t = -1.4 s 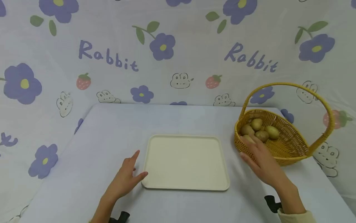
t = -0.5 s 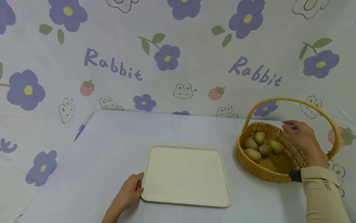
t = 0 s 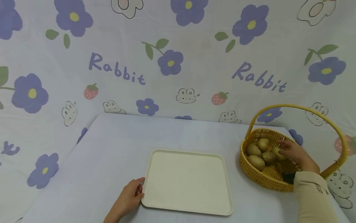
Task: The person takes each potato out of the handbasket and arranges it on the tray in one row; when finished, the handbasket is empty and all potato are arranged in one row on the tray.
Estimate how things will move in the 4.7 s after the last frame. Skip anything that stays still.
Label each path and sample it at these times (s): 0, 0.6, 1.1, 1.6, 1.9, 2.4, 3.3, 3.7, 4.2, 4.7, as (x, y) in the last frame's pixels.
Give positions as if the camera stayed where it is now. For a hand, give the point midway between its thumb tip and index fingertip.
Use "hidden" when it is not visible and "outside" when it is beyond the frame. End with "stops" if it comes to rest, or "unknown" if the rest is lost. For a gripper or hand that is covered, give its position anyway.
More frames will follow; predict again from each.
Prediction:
yellow-green potato: (280, 153) (279, 148) (225, 141) (161, 153) (157, 156) stops
right hand: (271, 143) (270, 143) (221, 138) (165, 148) (162, 149) (163, 150) (166, 150) (197, 137) (264, 124) (265, 135)

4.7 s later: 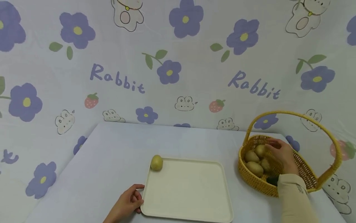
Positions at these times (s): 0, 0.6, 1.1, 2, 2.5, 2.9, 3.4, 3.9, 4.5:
oval yellow potato: (261, 151) (262, 153) (231, 156) (173, 163) (169, 166) (170, 166) (170, 166) (173, 166) (170, 164)
right hand: (261, 139) (257, 148) unknown

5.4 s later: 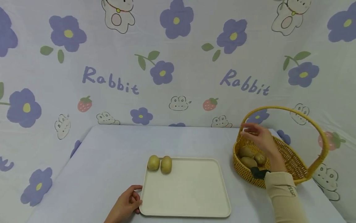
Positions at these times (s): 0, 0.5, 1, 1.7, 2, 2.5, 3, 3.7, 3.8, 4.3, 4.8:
brown blotchy potato: (260, 159) (260, 159) (260, 158) (231, 137) (197, 152) (182, 165) stops
right hand: (238, 128) (259, 137) (252, 152) (227, 134) (197, 148) (182, 158) (182, 158) (204, 142) (214, 138) (251, 130) (247, 139)

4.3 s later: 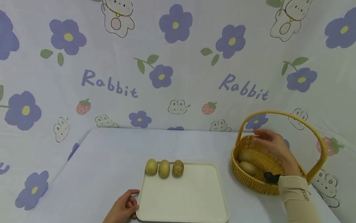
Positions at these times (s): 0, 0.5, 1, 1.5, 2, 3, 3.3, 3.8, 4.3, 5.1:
round tan potato: (245, 157) (245, 157) (244, 157) (250, 143) (220, 138) (193, 168) stops
right hand: (250, 134) (246, 143) (241, 151) (245, 139) (220, 135) (194, 162) (193, 162) (195, 161) (194, 162) (223, 144)

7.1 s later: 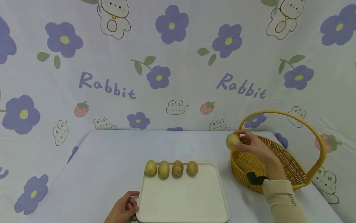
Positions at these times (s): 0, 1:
long pale potato: (233, 142) (208, 169)
right hand: (232, 138) (209, 159)

